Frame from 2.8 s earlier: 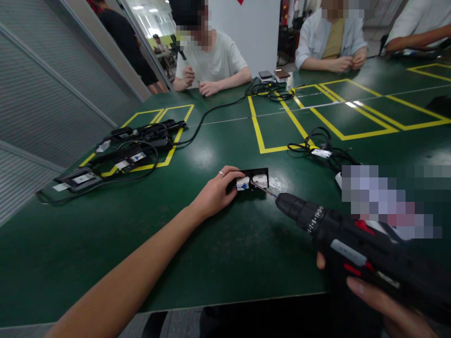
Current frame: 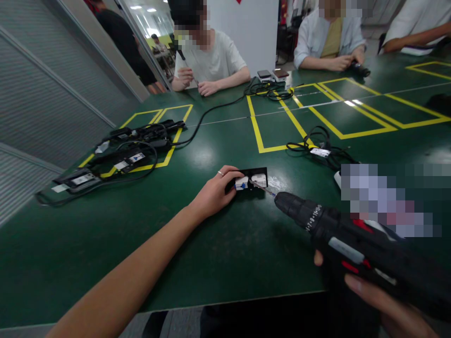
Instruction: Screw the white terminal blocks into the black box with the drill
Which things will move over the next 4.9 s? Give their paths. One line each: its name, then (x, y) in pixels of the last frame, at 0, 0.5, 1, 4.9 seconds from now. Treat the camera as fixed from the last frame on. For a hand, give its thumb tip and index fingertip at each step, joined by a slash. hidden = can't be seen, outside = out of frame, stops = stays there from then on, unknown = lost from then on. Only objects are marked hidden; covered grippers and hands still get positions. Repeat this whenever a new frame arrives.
black cordless drill: (352, 248) (353, 249) (352, 248) (115, 261)
left hand: (236, 188)/(246, 178) (236, 188)/(246, 177) (236, 188)/(246, 178) (137, 305)/(169, 240)
right hand: (342, 271)/(332, 250) (341, 271)/(333, 245) (340, 270)/(334, 246) (266, 204)/(261, 172)

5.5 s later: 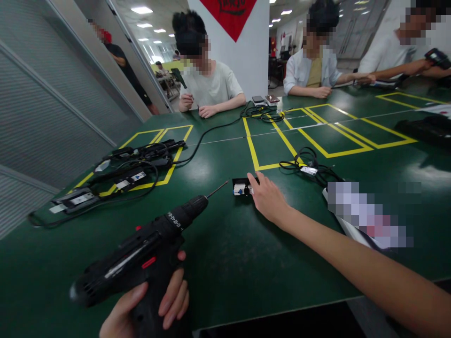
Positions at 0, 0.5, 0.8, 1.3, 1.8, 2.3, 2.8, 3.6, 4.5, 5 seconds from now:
black cordless drill: (144, 258) (171, 238) (179, 232) (171, 246) (175, 268) (182, 260) stops
left hand: (154, 281)/(182, 256) (178, 260)/(200, 240) (186, 252)/(206, 241) (184, 266)/(203, 251) (188, 296)/(212, 271) (194, 285)/(215, 266) (197, 286)/(217, 268) (196, 291)/(218, 268) (195, 287)/(218, 268) (196, 286)/(218, 268)
right hand: (257, 190)/(249, 174) (267, 186)/(256, 169) (265, 185)/(257, 167) (263, 185)/(257, 167) (263, 186)/(257, 169) (264, 187)/(257, 171) stops

